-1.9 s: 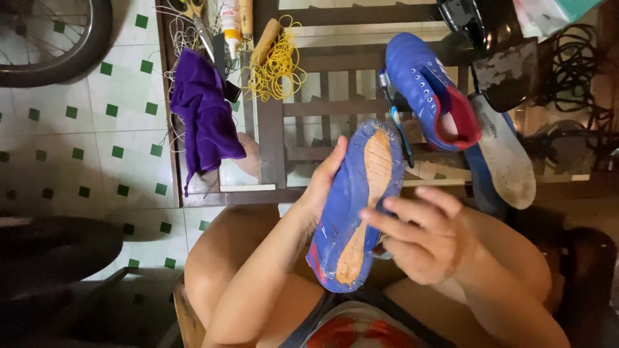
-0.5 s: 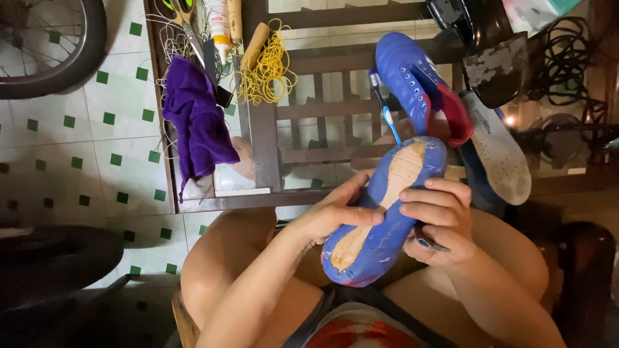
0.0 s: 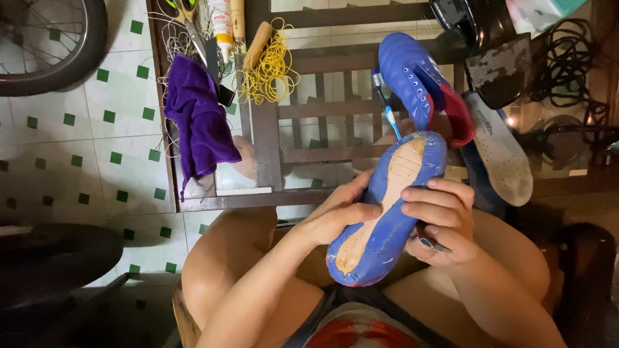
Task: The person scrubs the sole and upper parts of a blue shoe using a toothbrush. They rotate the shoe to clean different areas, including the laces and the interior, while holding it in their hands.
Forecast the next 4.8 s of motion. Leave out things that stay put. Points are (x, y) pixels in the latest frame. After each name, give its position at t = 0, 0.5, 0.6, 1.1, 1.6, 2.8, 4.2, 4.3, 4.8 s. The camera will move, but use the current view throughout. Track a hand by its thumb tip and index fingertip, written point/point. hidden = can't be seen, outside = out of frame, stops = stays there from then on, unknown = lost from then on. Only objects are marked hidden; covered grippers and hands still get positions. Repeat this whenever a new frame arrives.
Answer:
blue shoe with worn tan sole: (387, 208) (380, 199) (381, 198) (379, 197) (373, 190) (362, 190) (369, 192) (368, 194) (367, 189)
strip of reddish-brown sandpaper: (431, 242) (614, 147) outside outside (475, 142) (424, 170) (412, 175) (402, 167) (399, 171)
left hand: (383, 213)/(398, 171) (371, 201)/(383, 158) (372, 199)/(384, 158) (370, 199)/(380, 159) (364, 191)/(370, 147) (359, 176)/(376, 156) (394, 227)/(370, 151) (396, 226)/(369, 150) (383, 223)/(363, 161)
right hand: (423, 247)/(418, 240) outside outside outside (475, 148)/(469, 142) (405, 175)/(413, 174) (399, 173)/(398, 175) (385, 181)/(382, 182) (392, 167)/(387, 169)

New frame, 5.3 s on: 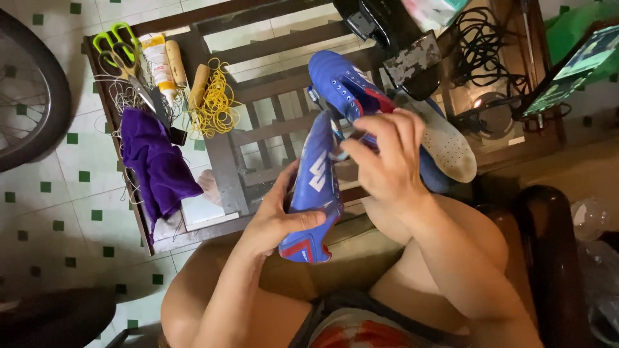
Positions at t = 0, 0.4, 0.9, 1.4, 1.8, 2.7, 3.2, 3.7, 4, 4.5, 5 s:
blue shoe with worn tan sole: (313, 190) (311, 194) (318, 207) (320, 202) (319, 204) (326, 198) stops
strip of reddish-brown sandpaper: (349, 147) (342, 160) (335, 185) (356, 154) (357, 156) (354, 167) (359, 159) (341, 178) (346, 178) (351, 154) (339, 180)
left hand: (331, 222)/(305, 165) (326, 226)/(307, 169) (339, 242)/(316, 178) (334, 236)/(320, 178) (334, 235)/(319, 180) (345, 231)/(325, 168) (341, 230)/(328, 174) (343, 228)/(325, 175) (341, 224)/(323, 173) (343, 226)/(320, 171) (343, 227)/(315, 172)
right hand: (335, 149)/(336, 146) (324, 156)/(331, 147) (329, 177)/(331, 182) (343, 154)/(344, 153) (346, 157)/(345, 158) (360, 167)/(346, 173) (350, 155)/(345, 161) (330, 180)/(332, 182) (330, 171)/(336, 173) (336, 159)/(341, 154) (329, 175)/(332, 177)

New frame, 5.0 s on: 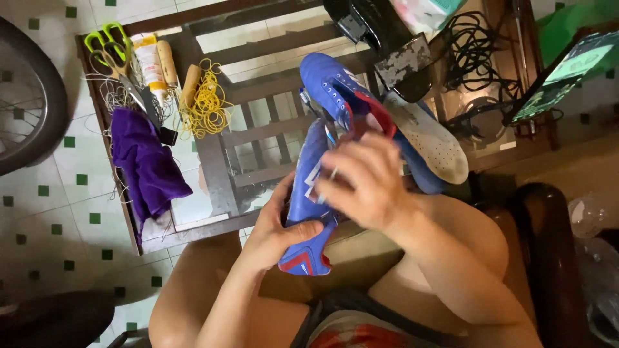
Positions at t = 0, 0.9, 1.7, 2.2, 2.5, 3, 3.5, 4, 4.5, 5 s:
blue shoe with worn tan sole: (309, 200) (312, 199) (308, 193) (303, 189) (300, 189) (304, 192) (310, 199) (313, 201) (319, 209) (318, 206)
strip of reddish-brown sandpaper: (327, 182) (340, 145) (334, 163) (326, 162) (333, 161) (338, 156) (333, 182) (341, 156) (445, 107) (521, 89)
left hand: (329, 229)/(305, 173) (331, 232)/(303, 176) (330, 231)/(292, 175) (318, 225)/(281, 169) (317, 223)/(277, 169) (321, 224)/(280, 170) (328, 231)/(297, 177) (327, 232)/(301, 177) (326, 248)/(311, 179) (324, 240)/(307, 177)
right hand: (317, 177)/(319, 178) (332, 145)/(335, 148) (324, 163)/(328, 162) (306, 182)/(310, 187) (308, 182)/(310, 189) (335, 154)/(337, 158) (321, 180)/(322, 181) (336, 152)/(337, 154) (434, 98)/(435, 95) (543, 82)/(544, 95)

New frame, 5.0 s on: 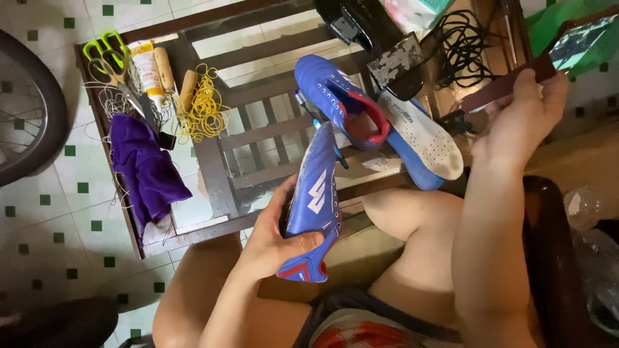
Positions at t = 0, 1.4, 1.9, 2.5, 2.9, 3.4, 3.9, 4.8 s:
blue shoe with worn tan sole: (312, 205) (307, 203) (306, 204) (308, 206) (306, 200) (300, 185) (300, 185) (295, 182)
strip of reddish-brown sandpaper: (506, 84) (325, 187) (338, 153) (343, 154) (344, 149) (325, 161) (329, 156) (326, 163)
left hand: (319, 237)/(301, 177) (323, 232)/(297, 177) (322, 235)/(304, 178) (326, 244)/(304, 182) (318, 233)/(287, 175) (310, 231)/(279, 173) (313, 229)/(279, 173) (309, 228)/(273, 172)
right hand: (526, 77)/(528, 89) (313, 188)/(316, 177) (326, 158)/(331, 145) (329, 155)/(339, 142) (328, 152)/(344, 132) (305, 184)/(311, 181) (316, 154)/(318, 153) (306, 188)/(306, 191)

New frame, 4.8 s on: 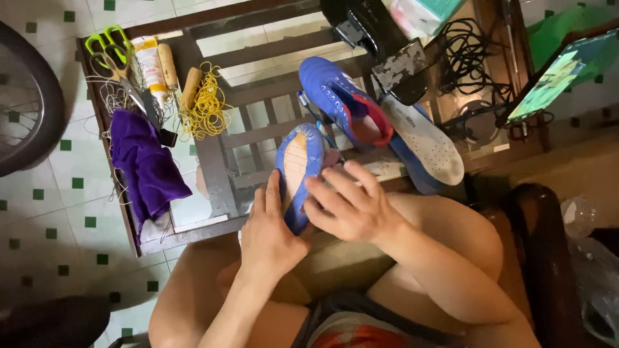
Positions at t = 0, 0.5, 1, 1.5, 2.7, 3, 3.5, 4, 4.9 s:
blue shoe with worn tan sole: (298, 183) (300, 183) (305, 182) (303, 180) (318, 212) (317, 210) (312, 223) (318, 213) (321, 209)
strip of reddish-brown sandpaper: (331, 164) (334, 165) (332, 173) (327, 182) (355, 138) (357, 134) (341, 182) (350, 159) (333, 177)
left hand: (312, 229)/(276, 173) (309, 228)/(276, 171) (310, 228)/(278, 172) (309, 227)/(276, 172) (330, 240)/(314, 185) (328, 241)/(316, 184) (328, 238)/(325, 196) (341, 232)/(327, 194) (342, 224)/(331, 194)
right hand: (310, 189)/(310, 192) (325, 159)/(328, 159) (323, 175)/(324, 177) (315, 175)/(321, 176) (342, 143)/(339, 144) (349, 137)/(347, 138) (334, 177)/(331, 180) (343, 157)/(341, 163) (324, 162)/(332, 157)

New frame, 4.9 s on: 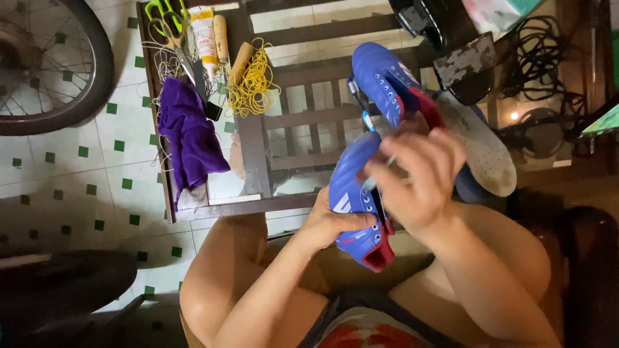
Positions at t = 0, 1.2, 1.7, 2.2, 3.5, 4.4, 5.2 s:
strip of reddish-brown sandpaper: (381, 172) (386, 172) (394, 155) (395, 159) (396, 125) (377, 158) (411, 120)
left hand: (378, 222)/(371, 189) (378, 220)/(367, 186) (381, 218)/(369, 187) (381, 216)/(369, 182) (375, 208)/(364, 162) (375, 208)/(359, 154) (377, 212)/(362, 155)
right hand: (374, 155)/(383, 151) (378, 162)/(381, 167) (386, 153)/(384, 156) (393, 154)/(382, 158) (394, 126)/(394, 129) (376, 142)/(380, 146) (409, 120)/(403, 124)

